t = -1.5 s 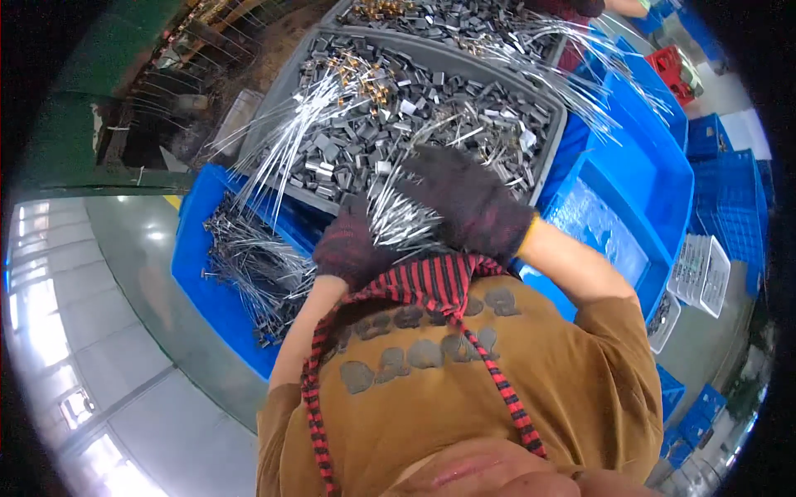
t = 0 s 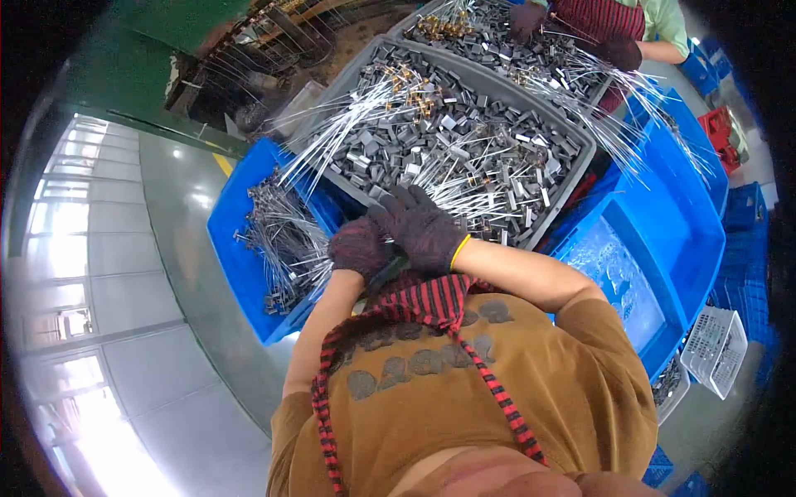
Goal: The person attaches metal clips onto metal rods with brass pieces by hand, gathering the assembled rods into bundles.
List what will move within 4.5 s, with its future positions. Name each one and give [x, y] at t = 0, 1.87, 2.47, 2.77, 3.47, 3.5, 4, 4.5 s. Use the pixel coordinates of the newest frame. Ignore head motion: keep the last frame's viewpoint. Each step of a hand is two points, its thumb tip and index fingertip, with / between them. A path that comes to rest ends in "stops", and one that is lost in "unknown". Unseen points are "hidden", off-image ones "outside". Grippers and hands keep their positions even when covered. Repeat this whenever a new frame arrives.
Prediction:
bundle of metal rods with gray clips: [404, 221] [420, 87] [383, 93] [398, 93] [411, 92] [409, 92] [406, 100] [401, 107]
left hand: [388, 241]/[379, 225] [436, 84]/[457, 72] [396, 97]/[406, 94] [402, 109]/[406, 114] [396, 119]/[407, 116] [395, 120]/[406, 119] [395, 104]/[406, 111] [395, 106]/[403, 114]
right hand: [396, 239]/[379, 209] [406, 97]/[416, 50] [472, 150]/[469, 131] [466, 112]/[467, 91] [507, 148]/[497, 135] [511, 147]/[501, 132] [535, 155]/[531, 148] [495, 149]/[491, 130]

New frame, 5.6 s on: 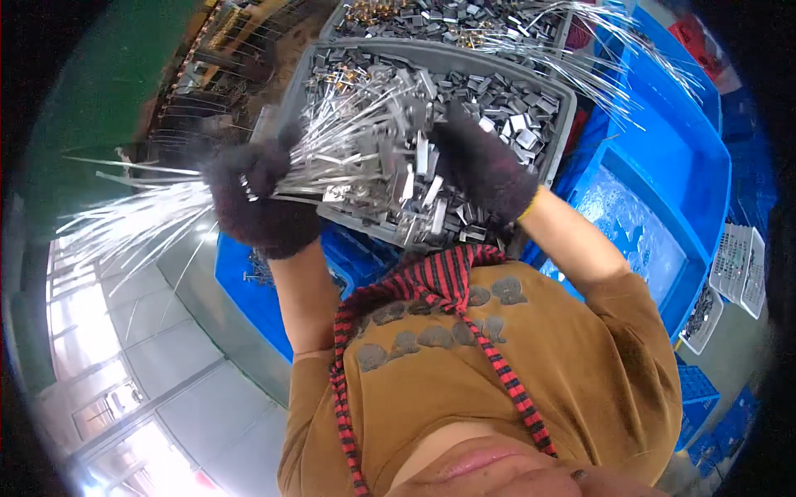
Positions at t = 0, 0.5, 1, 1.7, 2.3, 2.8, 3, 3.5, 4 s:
bundle of metal rods with gray clips: [255, 184] [176, 299] [201, 335] [296, 273] stops
bundle of metal rods with brass pieces: [326, 97] [326, 97] [326, 97] [326, 97] [326, 97] [326, 97] [308, 121] [314, 115] [307, 102]
left hand: [216, 170]/[247, 159] [183, 264]/[223, 269] [211, 338]/[220, 334] [317, 265]/[316, 268] [285, 270]/[278, 270] [314, 160]/[290, 125] [316, 151]/[301, 108] [320, 149]/[309, 131] [307, 134]/[295, 123]
right hand: [456, 102]/[419, 113] [374, 122]/[350, 112] [430, 191]/[419, 170] [422, 187]/[418, 166] [429, 197]/[435, 185] [486, 156]/[478, 146] [493, 149]/[479, 147] [454, 159]/[451, 144] [456, 142]/[450, 139]

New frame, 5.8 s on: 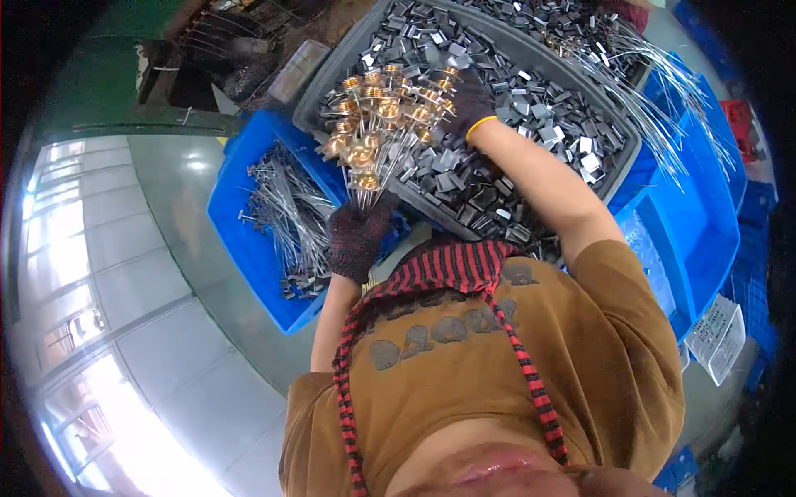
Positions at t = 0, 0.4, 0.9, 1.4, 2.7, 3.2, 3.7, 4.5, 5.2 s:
bundle of metal rods with brass pieces: [371, 174] [370, 172] [308, 188] [368, 218] [374, 211] [380, 206] [269, 212] [365, 194] [367, 182]
single metal rod with clip: hidden hidden hidden hidden hidden [458, 230] [558, 185] [499, 177] [499, 177]
left hand: [390, 204]/[386, 213] [384, 214]/[384, 204] [332, 227]/[329, 215] [383, 260]/[381, 256] [349, 255]/[378, 243] [376, 246]/[372, 240] [290, 253]/[282, 238] [372, 255]/[380, 236] [364, 250]/[370, 221]
right hand: [429, 100]/[426, 84] [520, 90]/[526, 81] [482, 161]/[471, 156] [490, 204]/[474, 194] [464, 201]/[461, 171] [497, 235]/[497, 203] [608, 170]/[605, 161] [507, 110]/[504, 97] [480, 184]/[466, 158]

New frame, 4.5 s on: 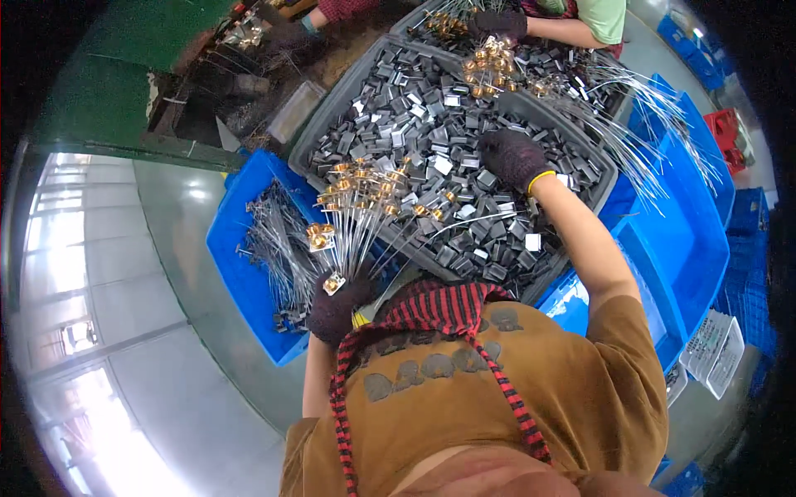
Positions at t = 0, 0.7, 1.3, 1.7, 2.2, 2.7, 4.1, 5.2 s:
bundle of metal rods with brass pieces: [354, 236] [355, 225] [366, 234] [348, 236] [281, 244] [351, 232] [347, 247] [360, 246]
single metal rod with clip: hidden hidden hidden [511, 219] [493, 230] [486, 219] stops
left hand: [359, 293]/[367, 276] [351, 288]/[359, 262] [359, 294]/[366, 277] [350, 294]/[351, 277] [307, 287]/[312, 268] [355, 287]/[358, 278] [349, 298]/[345, 289] [345, 296]/[347, 286]
right hand: [488, 155]/[486, 142] [454, 229]/[443, 205] [481, 245]/[472, 230] [588, 200]/[587, 191] [536, 198]/[535, 197] [467, 161]/[459, 148] [466, 265]/[453, 261] [452, 259]/[442, 256]

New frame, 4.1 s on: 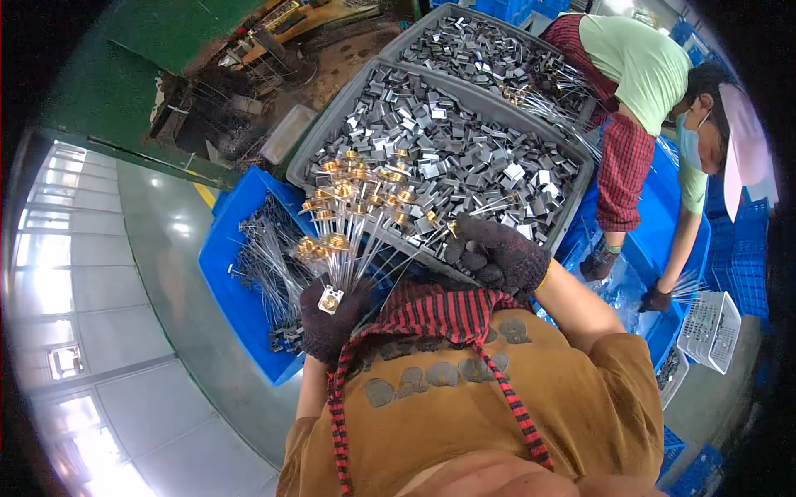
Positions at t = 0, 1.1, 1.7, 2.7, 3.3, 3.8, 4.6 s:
bundle of metal rods with brass pieces: [351, 242] [364, 240] [367, 244] [394, 216] [374, 207] [355, 209] [369, 220]
single metal rod with clip: hidden hidden hidden [465, 259] [446, 256] stops
left hand: [355, 292]/[349, 285] [352, 288]/[352, 281] [374, 292]/[366, 284] [380, 262]/[381, 254] [373, 247]/[372, 239] [363, 266]/[367, 255] [364, 285]/[374, 266]
right hand: [468, 246]/[455, 245] [456, 239]/[445, 241] [457, 242]/[443, 241] [505, 227]/[501, 218] [466, 156]/[470, 151] [509, 148]/[510, 148] [445, 212]/[430, 195]

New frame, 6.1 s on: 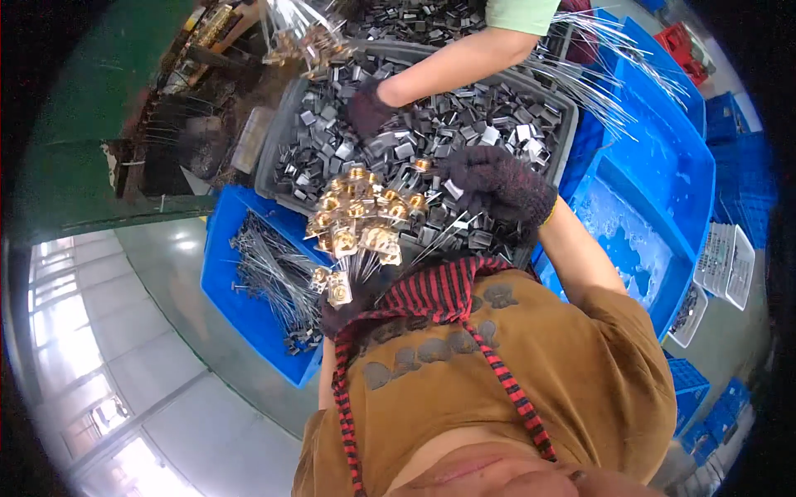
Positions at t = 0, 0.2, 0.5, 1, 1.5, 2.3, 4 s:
left hand: [323, 285]/[347, 274] [320, 299]/[346, 287] [319, 299]/[348, 286] [342, 272]/[353, 246] [366, 270]/[373, 256] [370, 273]/[372, 259] [352, 287]/[354, 265]
right hand: [458, 178]/[442, 170] [460, 186]/[444, 170] [441, 198]/[420, 190] [447, 220]/[429, 202] [436, 279]/[400, 239] [464, 246]/[446, 209] [511, 147]/[508, 136]

